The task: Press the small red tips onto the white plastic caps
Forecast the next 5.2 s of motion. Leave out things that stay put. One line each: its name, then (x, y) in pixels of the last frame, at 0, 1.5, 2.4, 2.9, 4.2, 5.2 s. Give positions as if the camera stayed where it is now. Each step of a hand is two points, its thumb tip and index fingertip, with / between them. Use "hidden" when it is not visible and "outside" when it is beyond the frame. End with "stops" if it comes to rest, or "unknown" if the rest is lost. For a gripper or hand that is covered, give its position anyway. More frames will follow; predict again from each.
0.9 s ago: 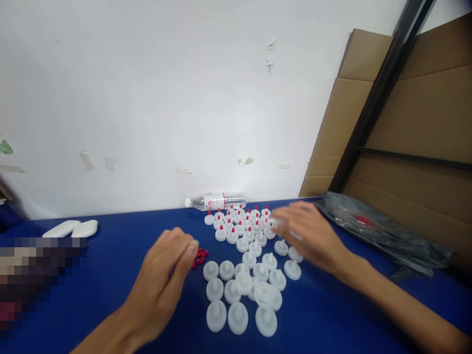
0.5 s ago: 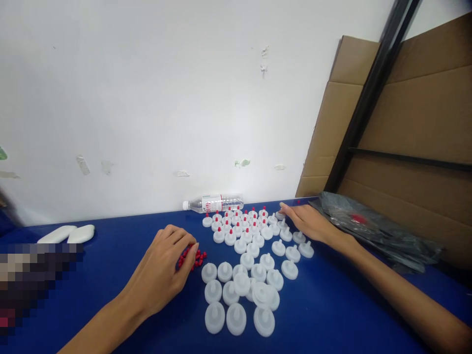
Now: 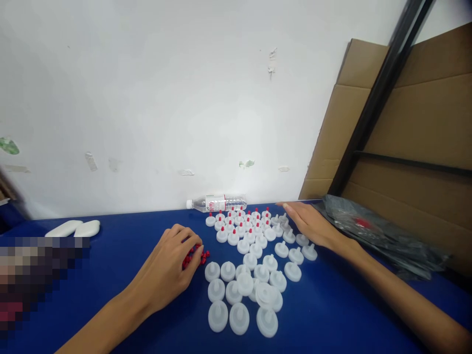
white plastic cap: hidden hidden hidden hidden (255, 311) (272, 223)
left hand: (201, 248)/(203, 253) (219, 274)/(215, 301) (202, 247)/(201, 257) (200, 249)/(205, 248) (240, 311)/(238, 324) (198, 251)/(194, 268)
right hand: (286, 208)/(275, 208) (266, 280)/(257, 283) (273, 224)/(264, 223) (269, 226)/(260, 217) (252, 338)/(258, 325) (275, 221)/(263, 215)

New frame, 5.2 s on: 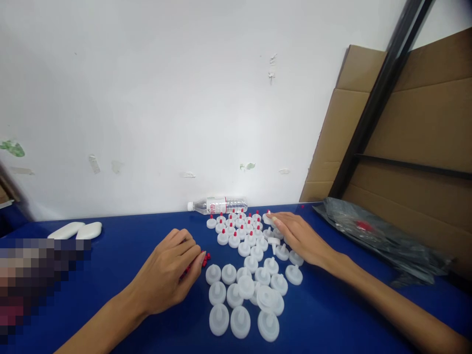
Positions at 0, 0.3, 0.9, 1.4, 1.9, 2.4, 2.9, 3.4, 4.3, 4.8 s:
white plastic cap: hidden hidden (266, 219) (267, 220) (227, 251) (225, 274) (263, 212) hidden hidden hidden
white plastic cap: hidden hidden hidden hidden hidden hidden hidden hidden (236, 259) (235, 280)
left hand: (199, 253)/(195, 271) (199, 253)/(201, 262) (202, 249)/(202, 253) (201, 249)/(200, 254) (204, 252)/(207, 245) (208, 269)/(207, 288) (195, 242)/(195, 250) (194, 241)/(197, 242) (213, 266)/(217, 262) (196, 274)/(215, 287)
right hand: (276, 223)/(264, 217) (274, 227)/(263, 223) (280, 218)/(270, 215) (268, 212)/(264, 222) (220, 273)/(213, 252) (223, 288)/(222, 286) (259, 210)/(262, 209) (260, 216)/(262, 213) (229, 273)/(227, 262) (230, 289)/(229, 287)

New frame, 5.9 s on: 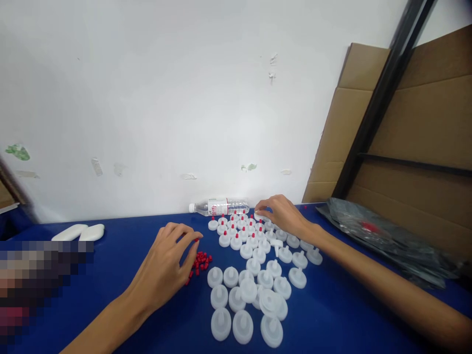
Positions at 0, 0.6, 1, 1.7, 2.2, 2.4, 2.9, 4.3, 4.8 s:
white plastic cap: hidden hidden (267, 216) (263, 212) (237, 264) (233, 284) (233, 278) (235, 291) (243, 258)
small red tip: hidden hidden hidden (255, 215) (224, 256) (220, 275) hidden hidden hidden
left hand: (195, 241)/(203, 237) (195, 241)/(204, 236) (193, 242)/(195, 245) (195, 248)/(196, 253) (221, 271)/(222, 265) (219, 271)/(219, 273) (216, 274)/(217, 293) (208, 280)/(222, 284) (212, 264)/(204, 287)
right hand: (256, 213)/(257, 209) (258, 216)/(258, 210) (258, 208)/(259, 211) (257, 213)/(260, 211) (234, 272)/(229, 265) (230, 295)/(230, 287) (236, 281)/(240, 291) (233, 299)/(239, 295) (245, 260)/(242, 272)

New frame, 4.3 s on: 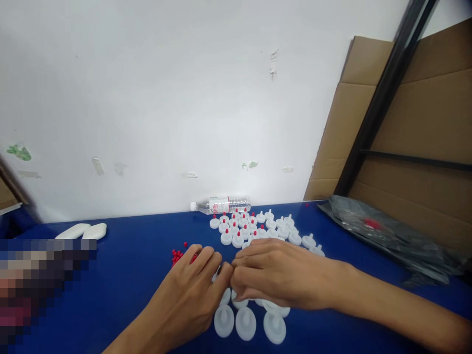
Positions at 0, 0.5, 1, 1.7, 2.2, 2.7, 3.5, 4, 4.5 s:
white plastic cap: (237, 288) (245, 256) (261, 217) hidden hidden hidden hidden hidden hidden
white plastic cap: hidden hidden hidden hidden hidden (262, 224) (257, 219) (239, 277) (253, 227)
left hand: (210, 278)/(224, 282) (213, 262)/(206, 285) (205, 246)/(206, 255) (205, 247)/(209, 251) (204, 247)/(209, 251) (201, 245)/(206, 246) (203, 247)/(208, 250) (223, 275)/(225, 288) (202, 248)/(200, 271)
right hand: (236, 296)/(241, 293) (247, 257)/(244, 269) (254, 208)/(264, 220) (256, 217)/(271, 232) (256, 221)/(261, 226) (256, 222)/(258, 218) (253, 220)/(252, 219) (233, 297)/(241, 279) (247, 228)/(247, 229)

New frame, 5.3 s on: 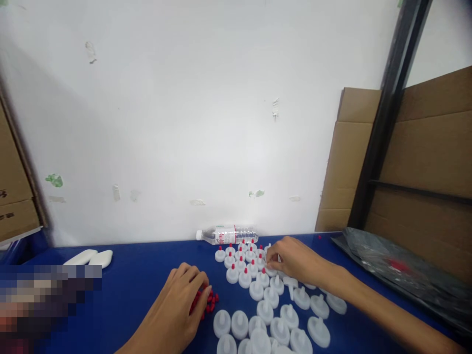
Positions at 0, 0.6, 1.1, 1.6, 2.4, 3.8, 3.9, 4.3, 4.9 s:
white plastic cap: (263, 279) (257, 287) (257, 287) (256, 268) (240, 326) (268, 258) hidden hidden hidden
white plastic cap: hidden hidden hidden hidden (260, 263) (260, 263) (260, 263) (264, 257) (238, 350)
small red tip: (263, 270) (258, 278) (258, 279) hidden hidden hidden hidden hidden hidden
left hand: (209, 287)/(209, 296) (206, 287)/(207, 296) (205, 286)/(206, 295) (217, 297)/(216, 303) (222, 318)/(223, 342) (207, 288)/(209, 295) (206, 287)/(209, 295) (205, 287)/(207, 293) (224, 335)/(228, 339)
right hand: (270, 265)/(268, 270) (267, 280)/(263, 277) (260, 288)/(257, 281) (252, 273)/(248, 271) (240, 328)/(245, 323) (255, 263)/(257, 258) (255, 260)/(257, 257) (254, 260)/(256, 257) outside

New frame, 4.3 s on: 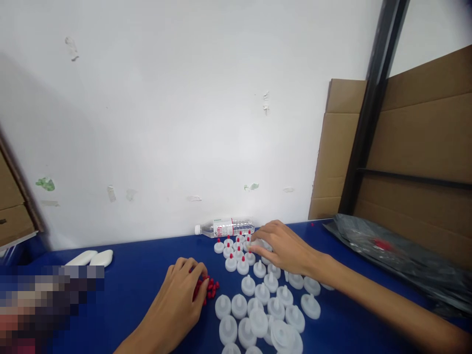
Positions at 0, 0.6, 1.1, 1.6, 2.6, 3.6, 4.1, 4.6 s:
white plastic cap: (260, 245) (238, 327) (256, 247) hidden hidden hidden hidden hidden
white plastic cap: hidden hidden hidden hidden (258, 251) (241, 315) (256, 248) (252, 257)
left hand: (205, 277)/(208, 282) (225, 315)/(228, 319) (198, 262)/(190, 285) (200, 268)/(201, 277) (201, 272)/(203, 282) (228, 300)/(231, 307) (211, 275)/(206, 294) (207, 273)/(206, 282)
right hand: (250, 248)/(253, 245) (236, 334)/(246, 331) (250, 252)/(247, 248) (254, 246)/(269, 259) (254, 248)/(257, 256) (236, 319)/(244, 317) (251, 250)/(248, 251) (249, 256)/(256, 267)

